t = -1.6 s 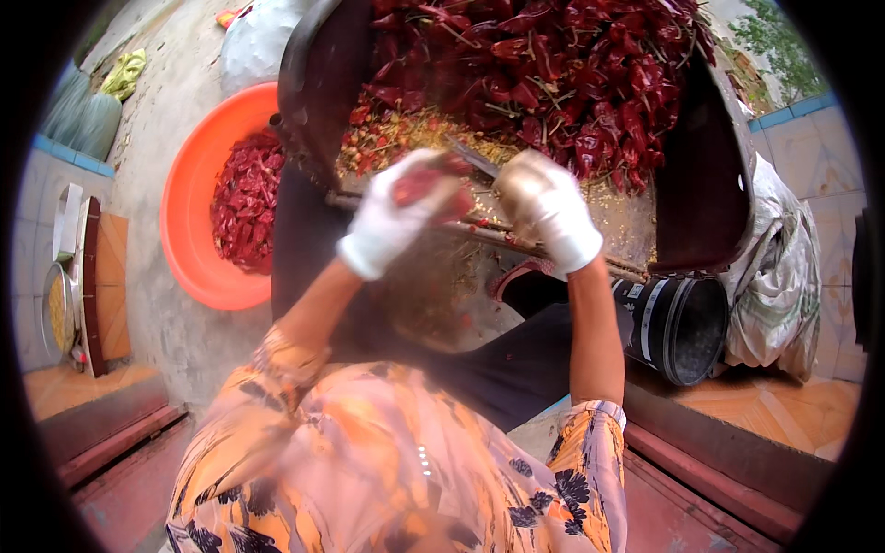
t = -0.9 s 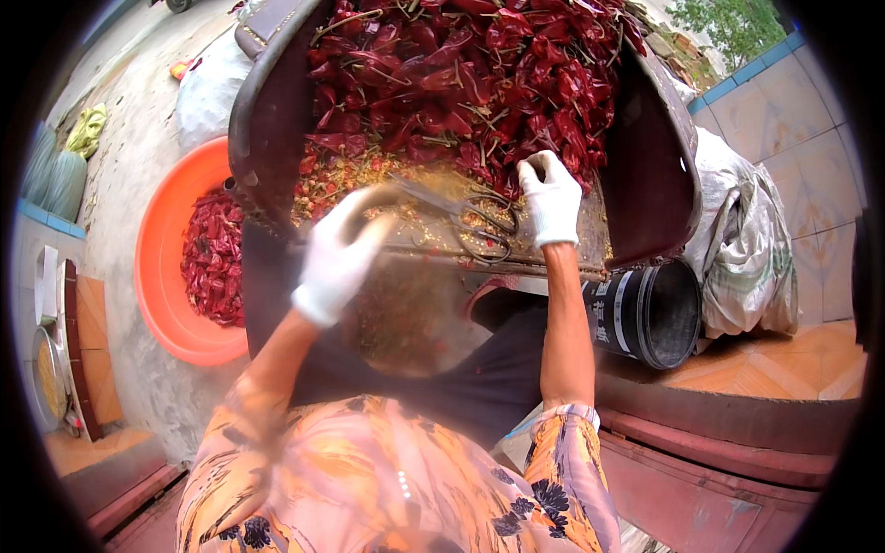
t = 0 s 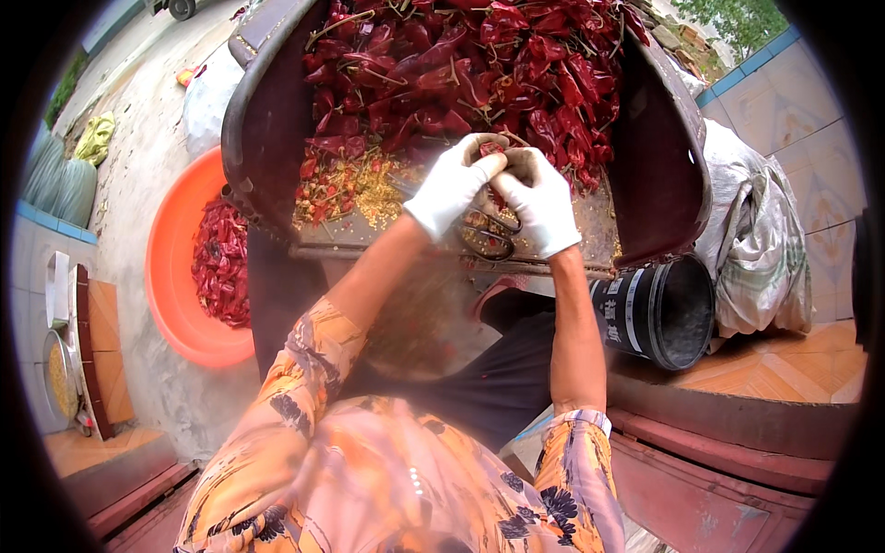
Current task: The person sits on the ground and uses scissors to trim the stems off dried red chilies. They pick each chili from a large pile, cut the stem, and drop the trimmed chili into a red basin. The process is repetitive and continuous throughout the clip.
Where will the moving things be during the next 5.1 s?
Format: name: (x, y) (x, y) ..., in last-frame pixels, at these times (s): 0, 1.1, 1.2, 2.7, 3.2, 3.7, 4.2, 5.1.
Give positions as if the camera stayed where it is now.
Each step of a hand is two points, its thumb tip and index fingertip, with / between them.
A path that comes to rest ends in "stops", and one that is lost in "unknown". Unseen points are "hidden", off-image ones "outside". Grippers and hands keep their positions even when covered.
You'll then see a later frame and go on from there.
metal scissors: (470, 221) (470, 221) (470, 221) (470, 221) (473, 214) (462, 214) (476, 211) (479, 282)
bunch of dried red chilies: (491, 155) (460, 242) (461, 242) (458, 197) (410, 199) (395, 215) (370, 234) (393, 262)
left hand: (505, 158)/(506, 147) (482, 210)/(482, 223) (483, 214)/(485, 226) (469, 203)/(476, 190) (414, 176)/(424, 173) (396, 206)/(401, 214) (372, 213)/(377, 202) (404, 252)/(409, 247)
right hand: (502, 171)/(510, 156) (475, 190)/(463, 179) (479, 187)/(464, 178) (542, 184)/(545, 173) (510, 223)/(517, 192) (497, 226)/(492, 192) (494, 239)/(495, 188) (519, 303)/(507, 257)

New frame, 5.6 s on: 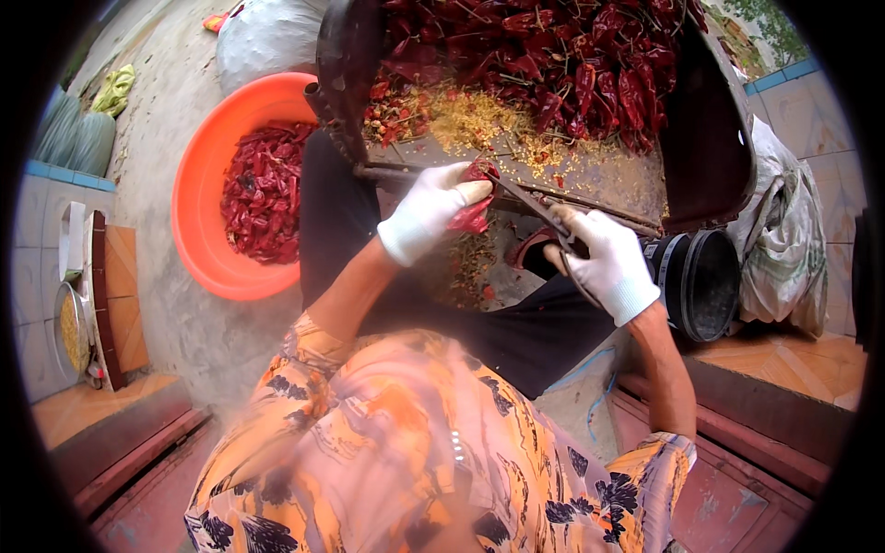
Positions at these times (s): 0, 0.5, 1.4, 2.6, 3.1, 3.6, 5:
metal scissors: (550, 223) (545, 225) (522, 239) (541, 191) (578, 156) stops
bunch of dried red chilies: (474, 196) (471, 208) (462, 242) (260, 181) hidden hidden hidden
bunch of dried red chilies: hidden hidden hidden hidden hidden (456, 87) (466, 125)
left hand: (490, 184)/(495, 186) (488, 187)/(491, 186) (488, 230)/(494, 236) (275, 180)/(267, 159) (431, 134)/(440, 127) (427, 108)/(420, 71) (478, 132)/(486, 131)
right hand: (553, 253)/(557, 212) (556, 258)/(562, 215) (530, 271)/(537, 233) (539, 217)/(552, 189) (451, 77)/(453, 70) (479, 87)/(480, 74) (489, 96)/(470, 93)

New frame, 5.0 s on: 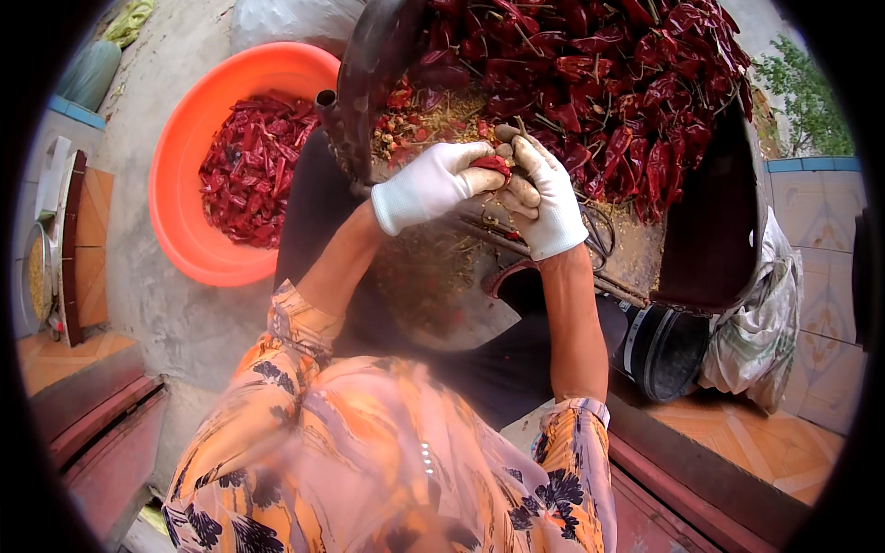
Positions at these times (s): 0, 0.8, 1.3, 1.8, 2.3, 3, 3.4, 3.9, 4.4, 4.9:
bunch of dried red chilies: (489, 166) (437, 122) (489, 147) (474, 147) (499, 200) (426, 140) (474, 142) (482, 161) (475, 155) (366, 178)
left hand: (501, 180)/(508, 177) (469, 126)/(458, 118) (493, 165)/(493, 123) (490, 149)/(484, 161) (501, 247)/(509, 222) (458, 126)/(474, 137) (487, 144)/(492, 142) (508, 188)/(507, 157) (496, 168)/(498, 166) (388, 190)/(390, 184)
right hand: (523, 141)/(503, 130) (476, 85)/(483, 66) (514, 144)/(511, 126) (517, 147)/(511, 146) (506, 170)/(493, 166) (491, 102)/(488, 102) (503, 154)/(497, 152) (510, 161)/(501, 180) (525, 155)/(513, 191) (566, 154)/(556, 203)

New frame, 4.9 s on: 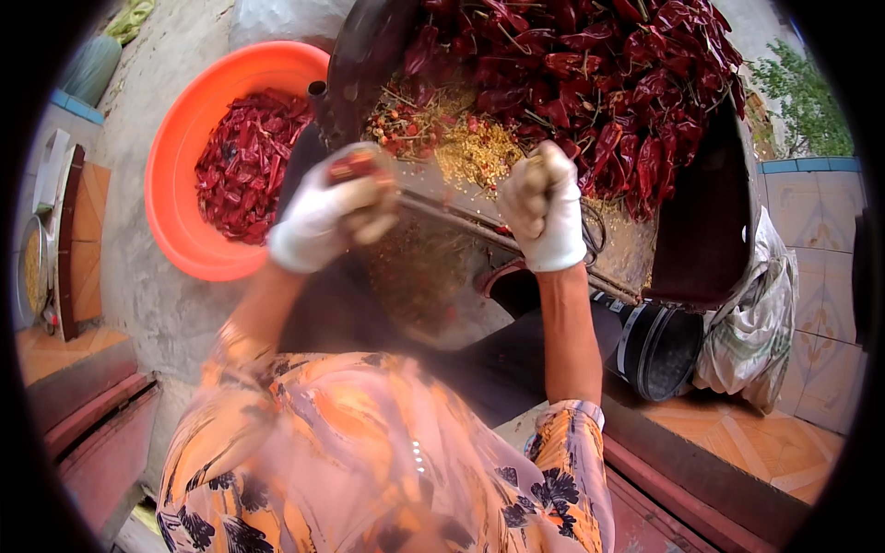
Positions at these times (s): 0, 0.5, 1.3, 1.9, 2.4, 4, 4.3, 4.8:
metal scissors: (590, 227) (590, 227) (590, 227) (590, 227) (590, 227) (563, 205) (568, 210) (498, 257)
bunch of dried red chilies: hidden hidden (485, 109) (477, 105) (519, 113) (449, 137) (444, 143) (442, 208)
left hand: (375, 181)/(378, 175) (433, 190)/(443, 167) (452, 97)/(465, 101) (487, 101)/(490, 106) (514, 113)/(524, 102) (467, 138)/(472, 134) (461, 147)/(464, 142) (461, 218)/(466, 219)
right hand: (553, 145)/(543, 194) (471, 171)/(470, 178) (499, 135)/(501, 129) (556, 115)/(568, 108) (546, 129)/(536, 126) (579, 237)/(588, 203) (572, 244)/(584, 198) (490, 282)/(509, 242)

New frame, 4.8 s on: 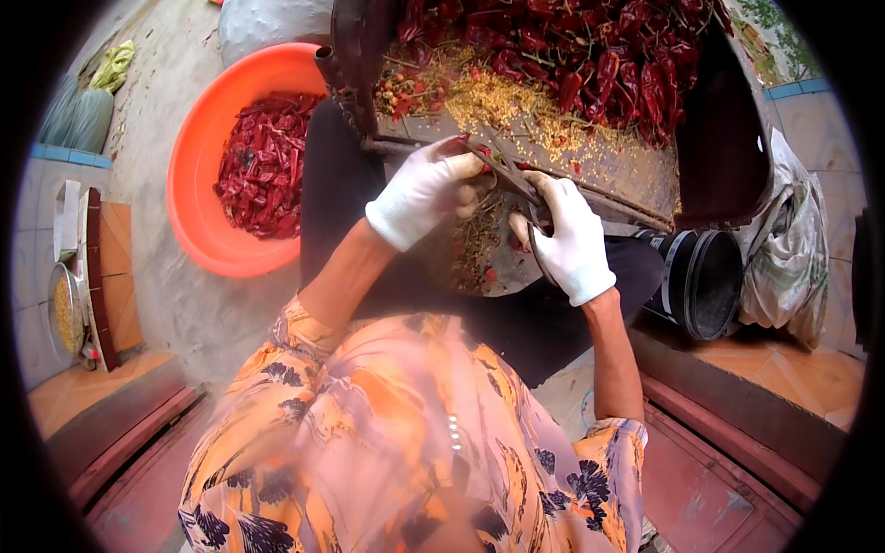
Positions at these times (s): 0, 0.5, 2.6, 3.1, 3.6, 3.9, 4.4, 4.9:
metal scissors: (523, 187) (497, 222) hidden (552, 133) stops
bunch of dried red chilies: (460, 149) (455, 195) hidden hidden hidden hidden hidden hidden
bunch of dried red chilies: hidden hidden (536, 80) (523, 111) (497, 100) (498, 99) (538, 84) (545, 101)
left hand: (480, 155)/(485, 157) (466, 199)/(475, 196) (537, 91)/(533, 76) (531, 122)/(532, 107) (522, 111)/(521, 100) (517, 90)/(523, 87) (558, 95)/(554, 79) (566, 104)/(562, 104)
right hand: (521, 218)/(533, 177) (491, 250)/(507, 214) (547, 95)/(553, 93) (538, 112)/(540, 104) (562, 122)/(549, 130) (601, 83)/(612, 87) (576, 100)/(574, 91) (583, 94)/(573, 91)

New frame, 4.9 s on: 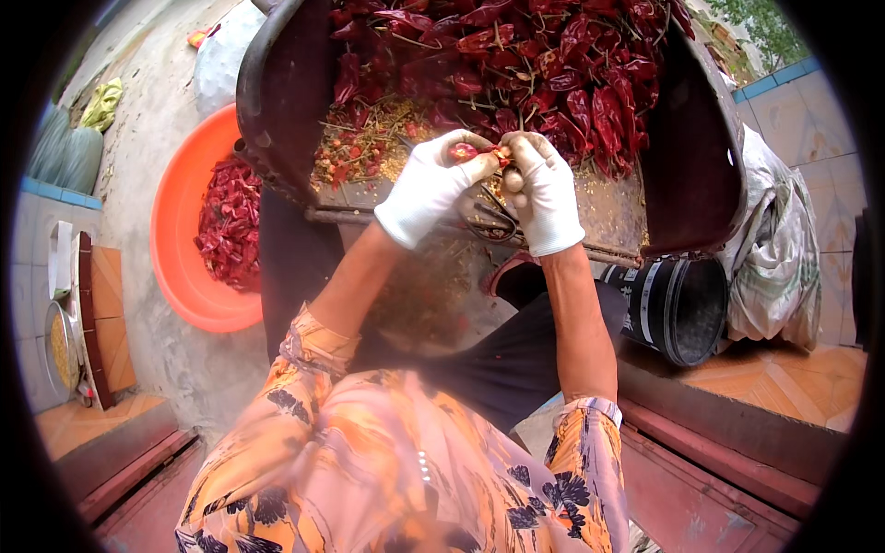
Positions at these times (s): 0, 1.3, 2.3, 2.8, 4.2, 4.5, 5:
bunch of dried red chilies: (477, 153) (471, 144) (410, 146) (403, 148) (491, 120) (486, 125) (455, 145)
left hand: (496, 155)/(496, 153) (491, 157)/(487, 139) (434, 156)/(430, 154) (424, 150)/(442, 144) (519, 136)/(505, 111) (519, 145)/(510, 133) (483, 147)/(472, 162)
right hand: (518, 139)/(509, 137) (527, 151)/(515, 145) (490, 177)/(479, 180) (515, 144)/(534, 135) (530, 119)/(519, 102) (525, 117)/(522, 109) (502, 129)/(489, 131)

